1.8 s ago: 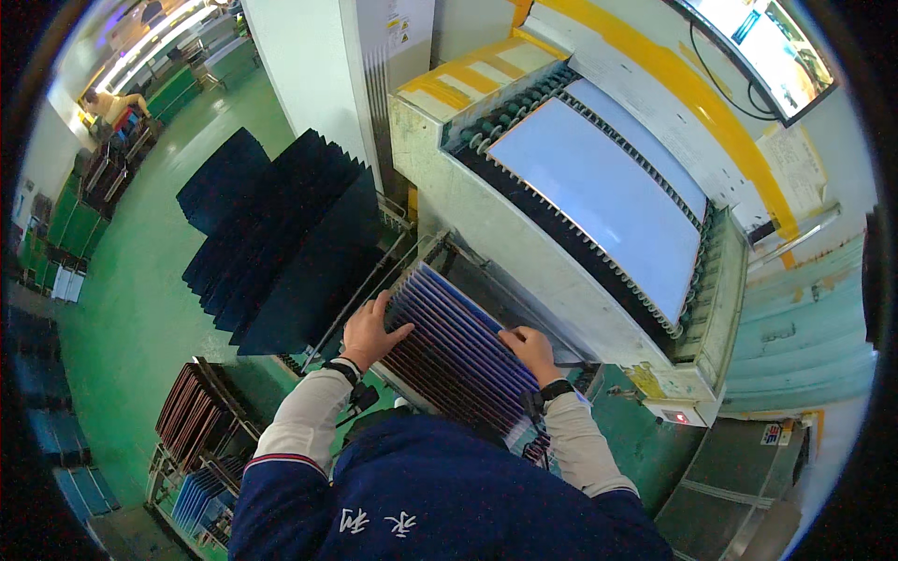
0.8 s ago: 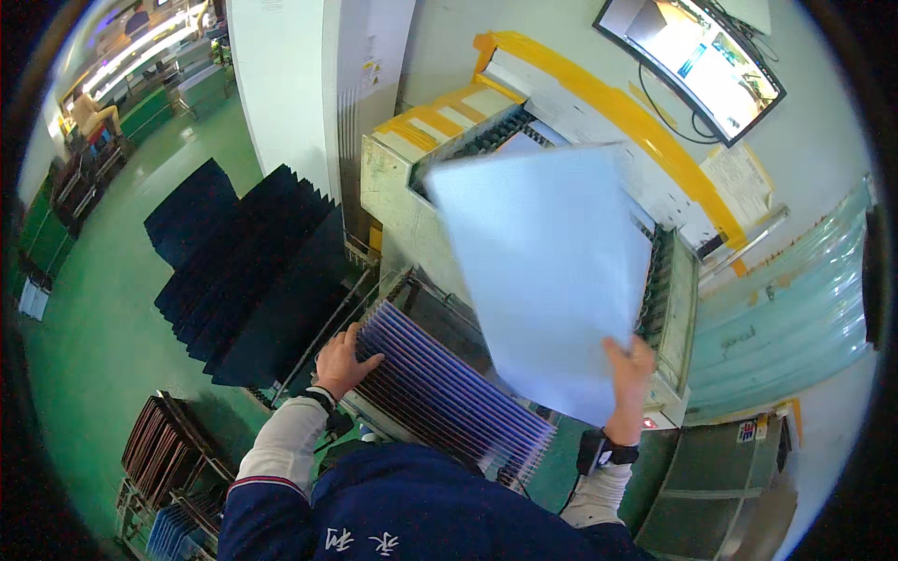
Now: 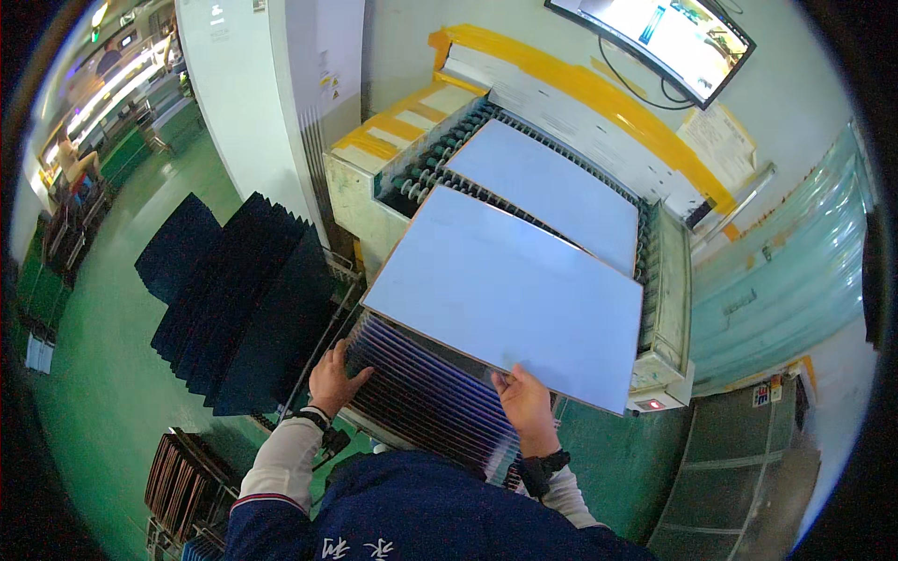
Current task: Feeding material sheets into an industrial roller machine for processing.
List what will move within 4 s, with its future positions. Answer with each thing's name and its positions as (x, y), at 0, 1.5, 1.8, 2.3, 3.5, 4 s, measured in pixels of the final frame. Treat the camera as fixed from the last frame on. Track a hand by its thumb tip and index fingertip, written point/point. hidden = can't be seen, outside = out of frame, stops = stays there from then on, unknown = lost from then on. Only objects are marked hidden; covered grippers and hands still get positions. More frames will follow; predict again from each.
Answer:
pale blue copper-edged sheet: (512, 295) (521, 257) (522, 251) (527, 247) (560, 179) (560, 179)
right hand: (518, 366)/(517, 357) (520, 310)/(502, 323) (522, 304)/(505, 315) (522, 299)/(503, 311) (463, 370)/(472, 370) (472, 370)/(481, 371)

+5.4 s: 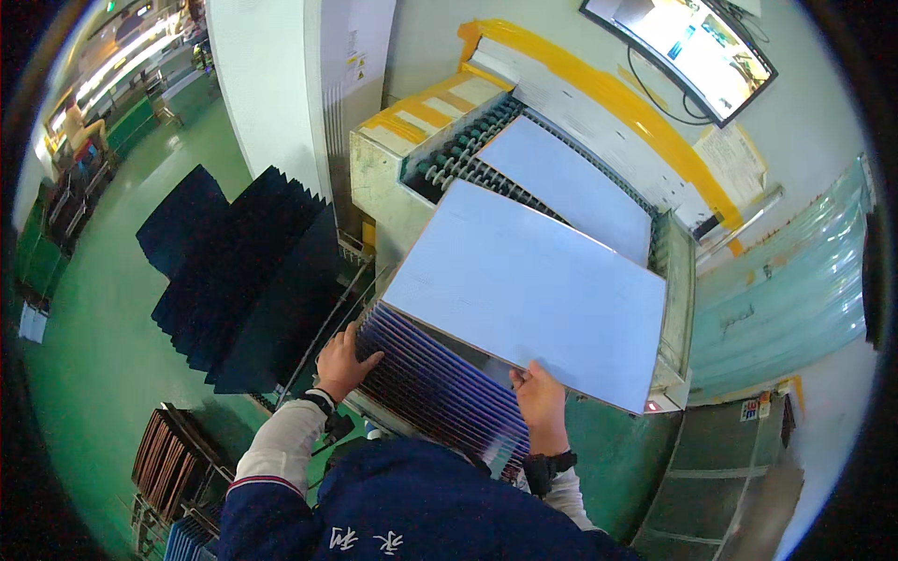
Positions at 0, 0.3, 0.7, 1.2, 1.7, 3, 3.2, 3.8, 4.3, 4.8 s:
pale blue copper-edged sheet: (530, 288) (509, 285) (524, 273) (535, 256) (538, 249) (584, 178) stops
pale blue copper-edged sheet: hidden hidden hidden hidden hidden (440, 346) (440, 346) (442, 342) (448, 338) (492, 328)
right hand: (536, 361)/(536, 355) (516, 360)/(513, 355) (521, 336)/(517, 330) (531, 308)/(521, 307) (535, 296)/(526, 298) (466, 363)/(474, 366) (466, 363)/(474, 366) (469, 366)/(475, 362) (477, 365)/(486, 367) (554, 360)/(568, 346)

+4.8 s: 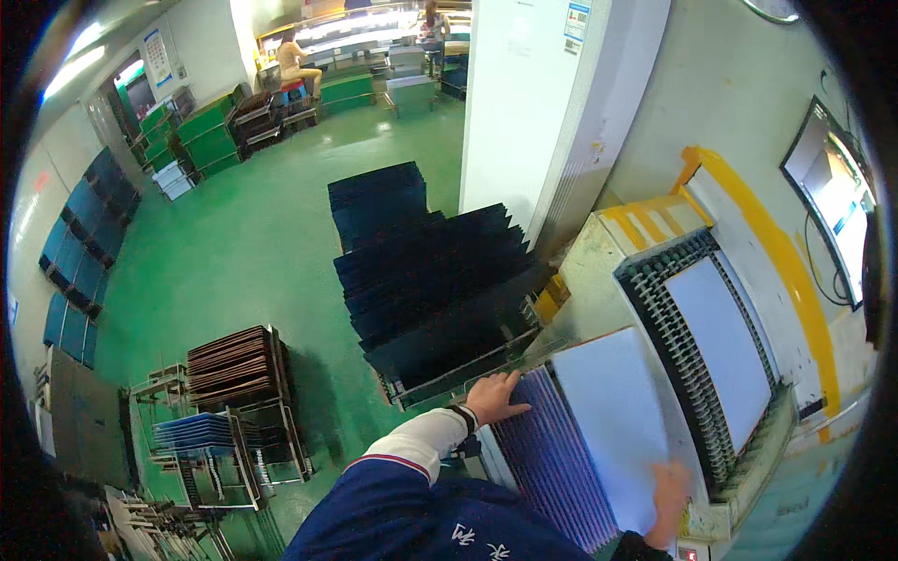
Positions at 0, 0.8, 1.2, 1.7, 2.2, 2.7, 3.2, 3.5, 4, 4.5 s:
pale blue copper-edged sheet: (617, 428) (687, 397) (682, 402) (702, 391) (712, 380) (717, 374) (714, 371) (713, 357) stops
right hand: (651, 475)/(665, 469) (663, 473)/(665, 462) (645, 460)/(645, 451) (654, 434)/(636, 431) (668, 418)/(650, 415) (673, 411)/(654, 410) (660, 413)/(638, 413) (572, 450)/(572, 455) stops

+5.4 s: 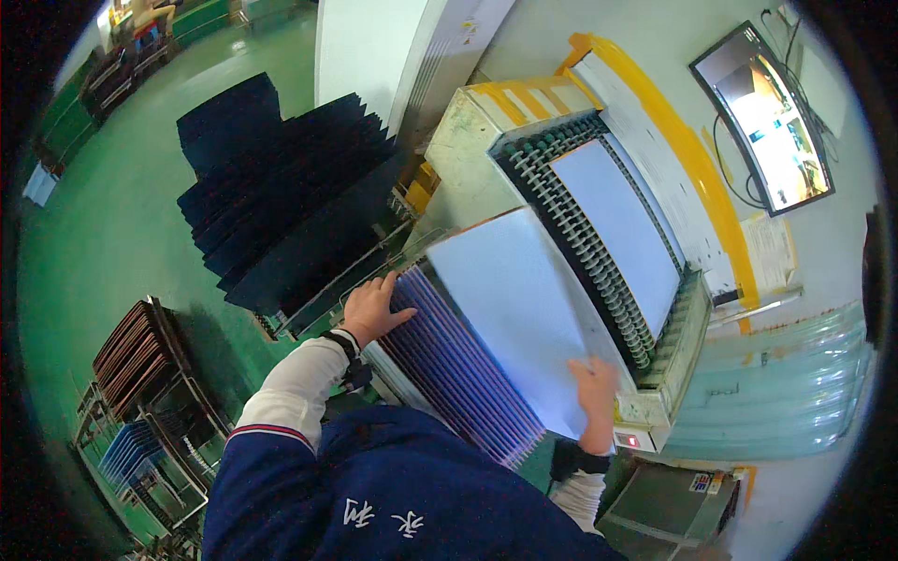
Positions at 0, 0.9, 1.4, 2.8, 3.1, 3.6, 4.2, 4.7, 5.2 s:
pale blue copper-edged sheet: (522, 311) (577, 283) (591, 270) (630, 250) (624, 240) stops
pale blue copper-edged sheet: hidden hidden hidden hidden hidden (451, 324) (456, 325) (460, 328) (538, 305)
right hand: (571, 364)/(583, 366) (560, 358)/(558, 348) (559, 332)/(539, 331) (584, 304)/(564, 303) (572, 305)/(552, 305) (475, 355)/(475, 357) (477, 355)/(479, 357) (481, 353)/(487, 361) (609, 355)/(610, 355)

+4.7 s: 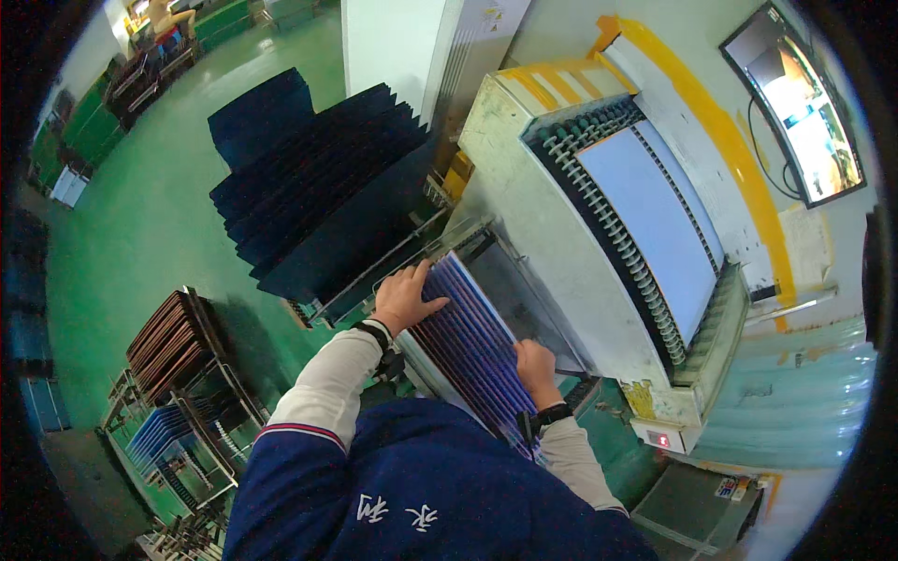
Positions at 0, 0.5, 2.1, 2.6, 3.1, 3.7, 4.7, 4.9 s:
pale blue copper-edged sheet: (495, 317) (573, 294) (639, 259) (651, 250) (659, 243) (667, 238) (661, 212) (661, 212)
right hand: (516, 343)/(521, 352) (644, 349)/(645, 350) (605, 325)/(591, 322) (611, 316)/(599, 311) (615, 308)/(604, 306) (621, 304)/(605, 300) (508, 347)/(510, 350) (508, 348)/(512, 351)

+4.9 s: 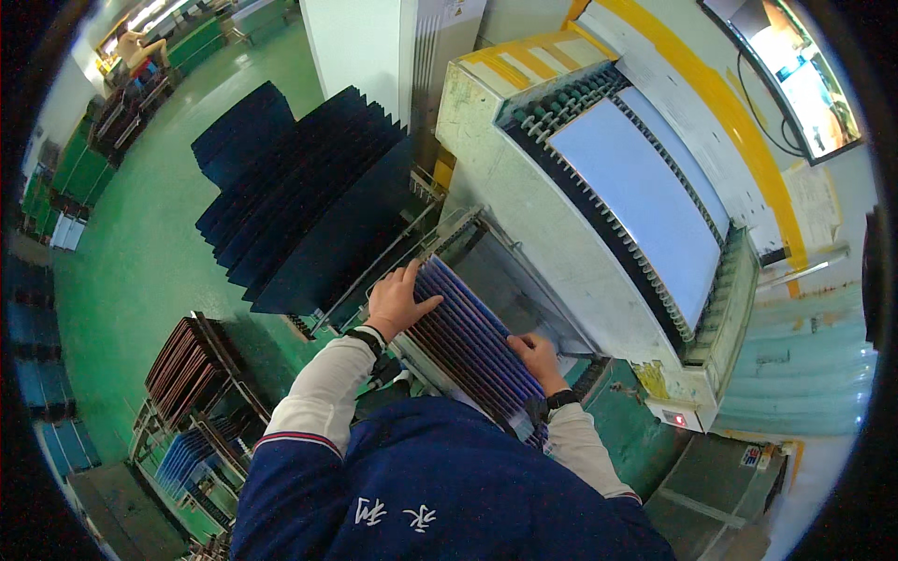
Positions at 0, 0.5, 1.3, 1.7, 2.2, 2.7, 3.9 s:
pale blue copper-edged sheet: (484, 309) (484, 309) (490, 320) (486, 320) (506, 322) (671, 241) (626, 223)
left hand: (437, 298)/(417, 260) (461, 346)/(471, 301) (463, 354)/(475, 310) (460, 354)/(471, 311) (460, 351)/(469, 310) (463, 345)/(474, 302) (458, 345)/(472, 303)
right hand: (511, 340)/(516, 341) (509, 345)/(515, 345) (510, 352)/(516, 349) (509, 350)/(516, 349) (545, 352)/(555, 354) (682, 333)/(687, 318) (616, 269)/(596, 272)

